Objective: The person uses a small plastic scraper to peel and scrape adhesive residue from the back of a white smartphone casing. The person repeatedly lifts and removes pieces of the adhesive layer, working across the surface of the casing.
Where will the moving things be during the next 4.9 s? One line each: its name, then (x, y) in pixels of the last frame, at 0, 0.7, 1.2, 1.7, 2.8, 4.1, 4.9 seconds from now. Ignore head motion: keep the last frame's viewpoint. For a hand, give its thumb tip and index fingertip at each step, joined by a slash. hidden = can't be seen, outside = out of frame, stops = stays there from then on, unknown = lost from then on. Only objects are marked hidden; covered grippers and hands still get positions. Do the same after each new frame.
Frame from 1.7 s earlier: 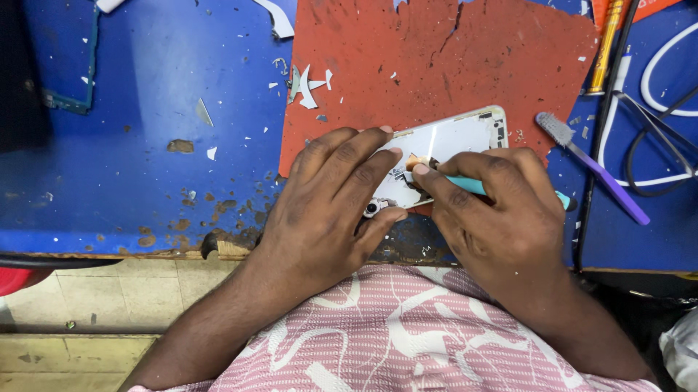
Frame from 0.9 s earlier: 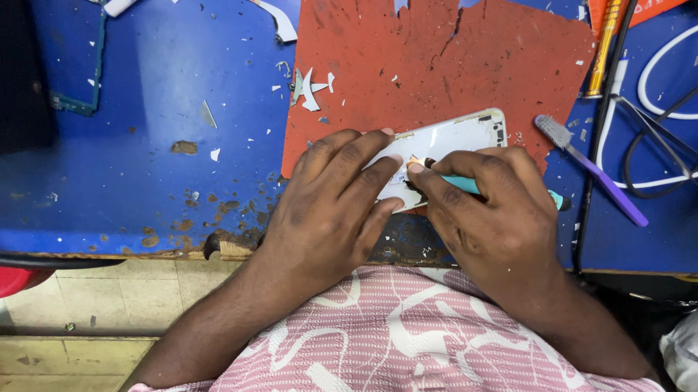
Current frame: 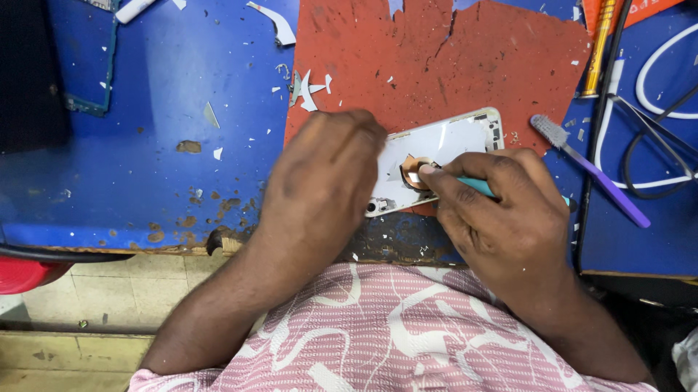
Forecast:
white smartphone casing: (429, 161) (432, 164) (431, 164) (429, 164) (428, 161) (434, 166) (433, 174)
teal-handled scraper: (483, 187) (468, 189) (469, 186) (470, 187) (519, 180) (476, 176) (463, 182)
left hand: (367, 154)/(384, 128) (409, 220)/(400, 141) (405, 221)/(398, 142) (407, 221)/(400, 146) (303, 113)/(315, 81) (398, 226)/(387, 128) (393, 227)/(387, 126)
right hand: (440, 199)/(427, 169) (423, 197)/(414, 166) (427, 188)/(421, 157) (424, 199)/(418, 168) (471, 184)/(458, 161) (428, 201)/(416, 176) (419, 204)/(406, 179)

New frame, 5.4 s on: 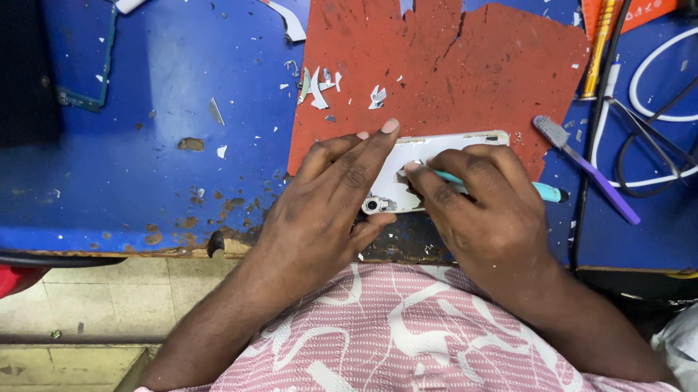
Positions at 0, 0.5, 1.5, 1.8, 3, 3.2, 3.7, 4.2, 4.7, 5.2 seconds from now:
teal-handled scraper: (467, 183) (499, 182) (487, 186) (497, 185) (480, 184) (480, 184) (493, 182) (480, 182) stops
left hand: (393, 224)/(388, 125) (403, 232)/(394, 136) (409, 228)/(409, 172) (408, 229)/(408, 172) (410, 229)/(405, 179) (410, 229)/(406, 178) (410, 228)/(405, 178) (409, 227)/(404, 181) (408, 226)/(407, 154) (408, 224)/(411, 155)
right hand: (422, 195)/(413, 168) (455, 189)/(449, 161) (439, 193)/(437, 166) (451, 196)/(443, 163) (433, 194)/(431, 164) (432, 192)/(430, 164) (448, 190)/(442, 156) (437, 191)/(431, 161) (435, 194)/(432, 163) (437, 185)/(431, 157)

